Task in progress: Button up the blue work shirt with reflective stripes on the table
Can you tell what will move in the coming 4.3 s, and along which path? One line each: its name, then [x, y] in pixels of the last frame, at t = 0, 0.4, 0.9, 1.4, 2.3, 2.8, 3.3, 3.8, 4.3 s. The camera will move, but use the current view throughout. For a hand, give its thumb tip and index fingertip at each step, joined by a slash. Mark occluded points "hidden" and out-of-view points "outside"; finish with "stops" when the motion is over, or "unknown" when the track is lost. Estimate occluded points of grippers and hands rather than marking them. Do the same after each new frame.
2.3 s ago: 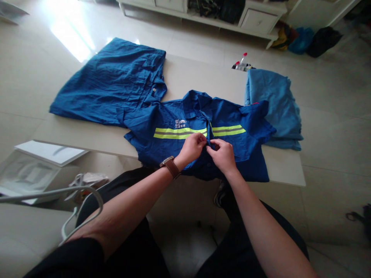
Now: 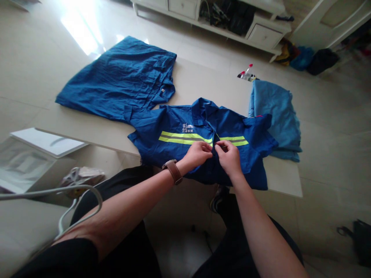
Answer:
blue work shirt with reflective stripes: [203, 144] [202, 152] stops
left hand: [210, 157]/[213, 152] [208, 172]/[212, 169] [202, 176]/[208, 175] [205, 147]/[206, 142] [210, 145]/[214, 145] [208, 144]/[213, 143] [210, 144]/[213, 143] [209, 144]/[215, 145] [218, 145]/[216, 144]

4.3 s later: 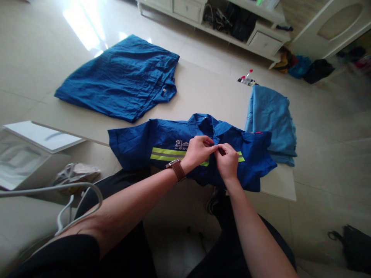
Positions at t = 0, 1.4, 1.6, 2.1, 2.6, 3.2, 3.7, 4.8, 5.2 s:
left hand: [217, 147]/[215, 145] [213, 142]/[214, 143] [213, 142]/[214, 144] [213, 142]/[213, 142] [214, 141]/[210, 138] [213, 147]/[210, 138] [210, 149]/[214, 140] [207, 150]/[207, 146] [176, 135]/[170, 124]
right hand: [215, 147]/[213, 150] [215, 145]/[212, 145] [214, 146]/[212, 147] [215, 146]/[211, 146] [217, 144]/[214, 144] [218, 143]/[217, 146] [218, 144]/[217, 147] [213, 147]/[215, 146] [231, 144]/[234, 142]

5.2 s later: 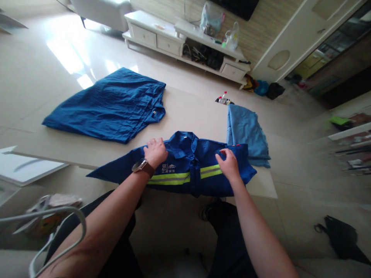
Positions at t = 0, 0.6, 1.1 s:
blue work shirt with reflective stripes: [188, 168] [187, 170] [195, 153]
left hand: [168, 152]/[162, 143] [145, 139]/[145, 138] [168, 91]/[167, 81]
right hand: [217, 155]/[219, 153] [241, 153]/[241, 153] [254, 127]/[259, 126]

